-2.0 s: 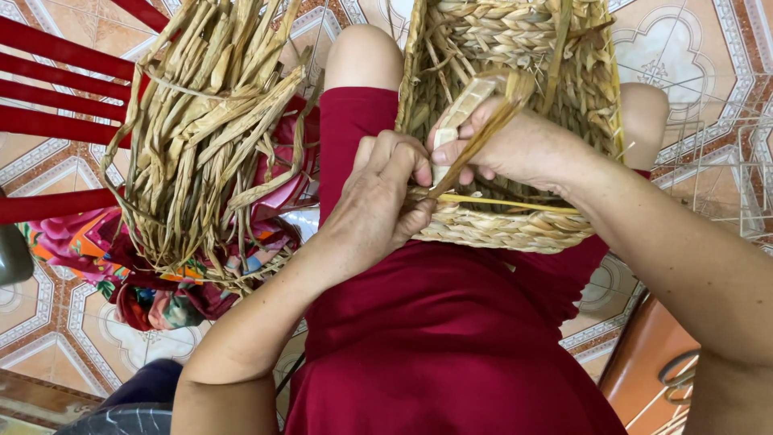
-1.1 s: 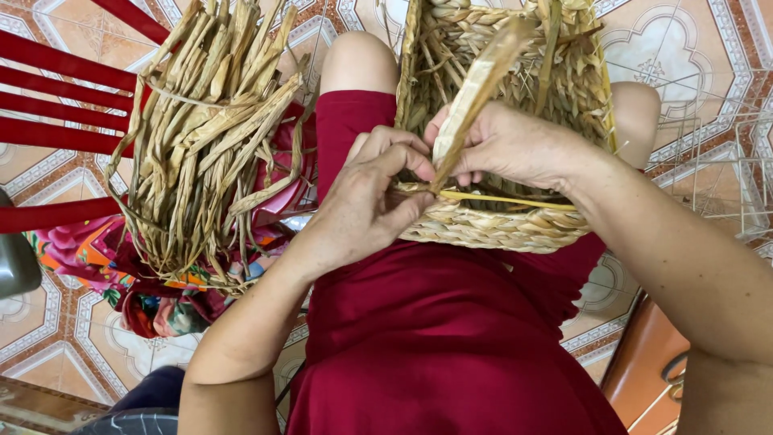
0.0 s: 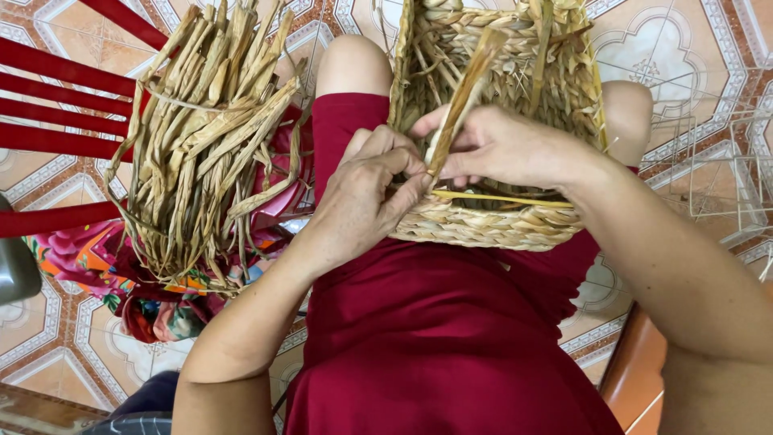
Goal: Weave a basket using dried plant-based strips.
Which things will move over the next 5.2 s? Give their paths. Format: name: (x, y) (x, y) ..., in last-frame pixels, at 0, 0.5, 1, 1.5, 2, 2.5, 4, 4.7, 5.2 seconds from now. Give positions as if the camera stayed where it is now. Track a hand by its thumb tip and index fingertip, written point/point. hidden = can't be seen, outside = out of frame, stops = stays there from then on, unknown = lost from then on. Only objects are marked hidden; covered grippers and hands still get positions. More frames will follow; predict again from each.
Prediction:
flat dried plant strip: (466, 97) (453, 111) (457, 306) (564, 309) (511, 78) hidden (469, 72) (455, 109) (444, 122)
left hand: (428, 183)/(418, 179) (428, 181)/(420, 181) (432, 178)/(411, 180) (426, 195)/(431, 180) (427, 194)/(430, 181) (426, 212)/(423, 192) (426, 209)/(414, 179) (454, 205)/(442, 186) (444, 189)/(436, 179)
right hand: (442, 165)/(421, 136) (433, 210)/(442, 200) (525, 393)/(510, 376) (600, 347)/(556, 308) outside unknown

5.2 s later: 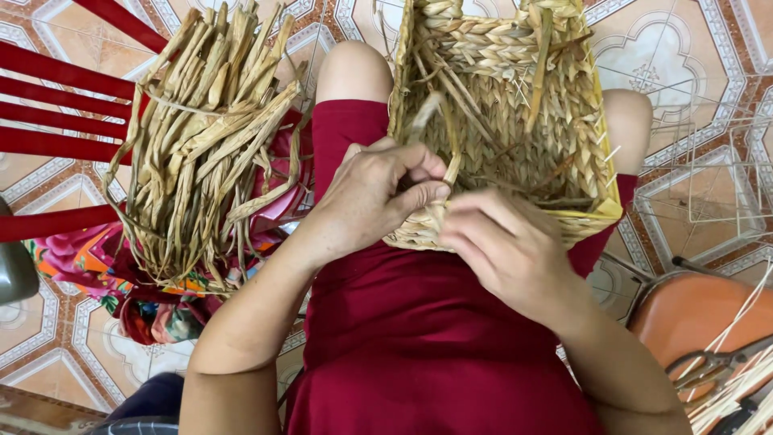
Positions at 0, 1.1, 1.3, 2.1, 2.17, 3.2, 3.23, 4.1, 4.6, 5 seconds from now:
flat dried plant strip: (444, 127) (550, 300) (587, 233) (505, 153) (505, 153) (553, 107) (554, 107) (542, 238) (635, 211) (500, 185)
left hand: (444, 194)/(437, 184) (435, 213)/(451, 194) (432, 210)/(446, 190) (462, 198)/(452, 192) (459, 206)/(454, 194) (502, 182)/(466, 198) (500, 184)/(464, 202) (464, 202)/(485, 197) (501, 184)/(486, 184) (503, 189)/(466, 209)
right hand: (449, 238)/(459, 229) (574, 332)/(539, 300) (618, 233)/(574, 231) (485, 235)/(492, 185) (478, 229)/(483, 179) (491, 240)/(503, 191) (488, 236)/(507, 184) (586, 260)/(563, 267) (554, 246)/(539, 227) (501, 242)/(500, 218)

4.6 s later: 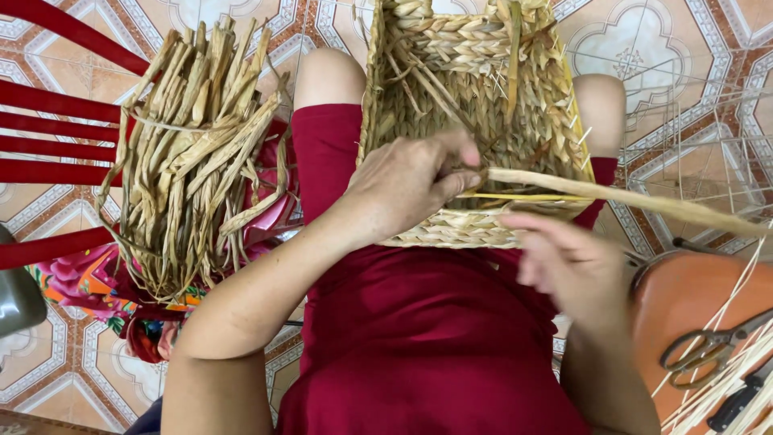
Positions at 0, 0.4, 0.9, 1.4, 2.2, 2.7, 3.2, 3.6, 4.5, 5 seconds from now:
flat dried plant strip: (610, 196) (481, 181) (613, 177) (486, 196) (606, 139) (497, 202) (491, 213) (520, 243) (505, 197) (502, 218)
left hand: (478, 181)/(466, 182) (480, 186)/(450, 208) (459, 206)/(477, 190) (478, 199)/(474, 198) (470, 203)/(503, 192) (497, 205)/(482, 201) (490, 205)/(478, 207) (469, 209)/(487, 193) (493, 195)/(500, 186) (497, 203)/(521, 183)
right hand: (539, 237)/(524, 220) (489, 237)/(486, 214) (684, 206)/(636, 204) (504, 237)/(508, 204) (675, 186)/(631, 161) (507, 241)/(515, 208) (480, 232)/(491, 206) (536, 277)/(530, 272) (526, 244)/(519, 222) (491, 240)/(488, 236)

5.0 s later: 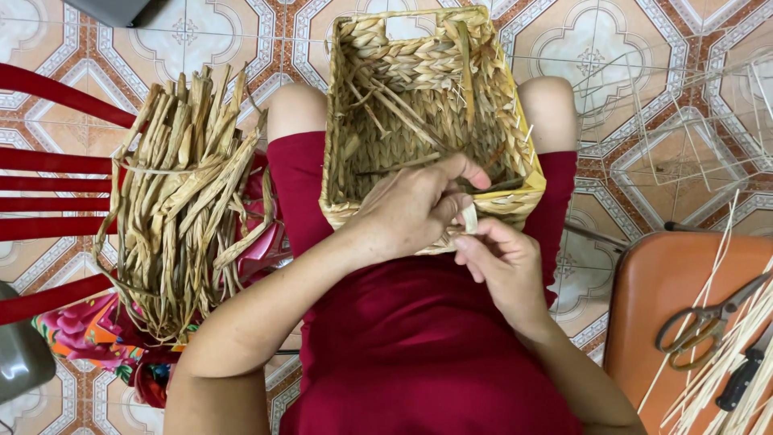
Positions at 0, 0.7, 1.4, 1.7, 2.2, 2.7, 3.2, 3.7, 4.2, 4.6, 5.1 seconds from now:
flat dried plant strip: (469, 217) (535, 166) (505, 153) (508, 157) (491, 166) (472, 169) (484, 207) (525, 247) (521, 124) (521, 131) (511, 123)
left hand: (458, 204)/(478, 182) (492, 206)/(481, 189) (483, 201)/(477, 193) (478, 215)/(470, 196) (475, 208)/(467, 177) (471, 206)/(477, 197) (474, 193)/(456, 183) (476, 223)/(480, 198) (500, 197)/(487, 192) (489, 198)/(487, 189) (487, 198)/(486, 189)
right hand: (464, 240)/(461, 236) (582, 195)/(547, 187) (532, 119)/(527, 113) (530, 132)/(518, 121) (498, 151)/(484, 147) (503, 185)/(486, 167) (497, 253)/(515, 249) (609, 315)/(592, 301) (526, 234)/(522, 212) (514, 236)/(505, 200) (507, 242)/(504, 199)

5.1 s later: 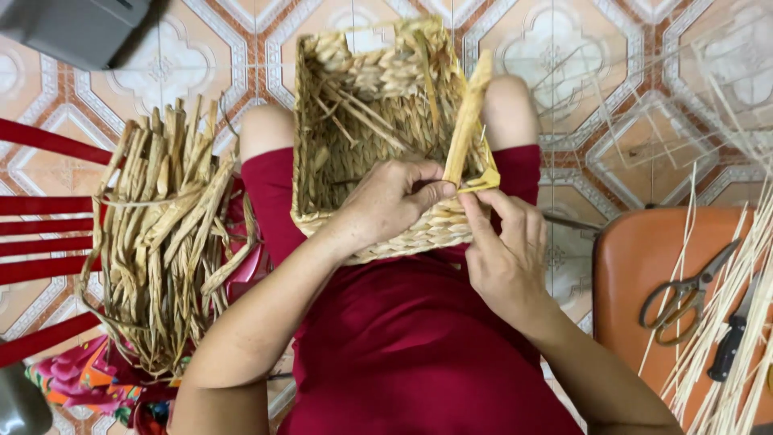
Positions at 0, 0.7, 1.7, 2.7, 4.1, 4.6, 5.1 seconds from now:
flat dried plant strip: (467, 117) (463, 142) (458, 162) (465, 158) (469, 150) (471, 163) (462, 164)
left hand: (453, 191)/(454, 183) (451, 180)/(440, 185) (450, 193)/(439, 178) (461, 176)/(450, 180) (470, 174)/(461, 177) (469, 200)/(459, 178) (464, 200)/(449, 168)
right hand: (481, 232)/(470, 190) (467, 114)/(462, 104) (456, 164)/(442, 154) (461, 205)/(469, 191) (475, 138)/(470, 127) (484, 146)/(476, 138) (475, 146)/(467, 141)

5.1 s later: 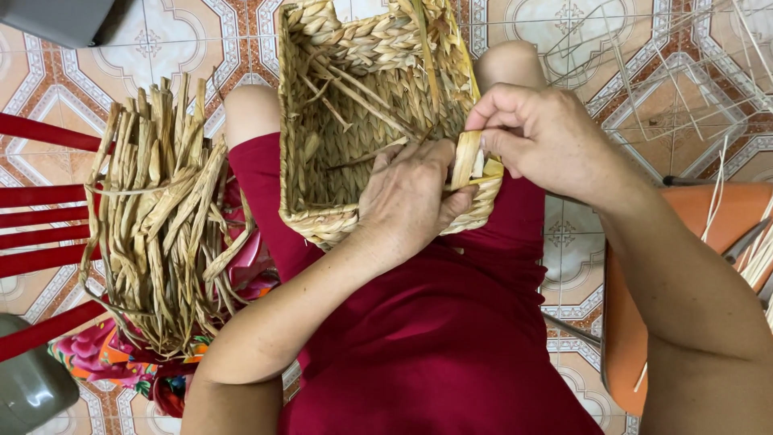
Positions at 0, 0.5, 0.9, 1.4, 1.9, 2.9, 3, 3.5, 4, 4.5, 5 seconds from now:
flat dried plant strip: (466, 157) (465, 163) (469, 171) (485, 170) (517, 195) (497, 167) (496, 170) (486, 171) (487, 177) (501, 194) (491, 164)
left hand: (468, 197)/(451, 162) (467, 201)/(447, 165) (461, 197)/(448, 173) (477, 180)/(462, 178) (478, 182)/(465, 178) (478, 191)/(469, 174) (475, 192)/(468, 175) (476, 192)/(465, 173) (474, 185)/(463, 179) (477, 177)/(462, 172) (486, 197)/(469, 187)
right hand: (481, 137)/(472, 132) (479, 153)/(471, 145) (481, 166)/(478, 158) (504, 198)/(505, 176) (546, 204)/(557, 203) (512, 150)/(508, 141) (510, 154)/(506, 148) (490, 161)/(479, 157) (511, 182)/(497, 160) (522, 197)/(538, 196) (491, 137)/(498, 130)

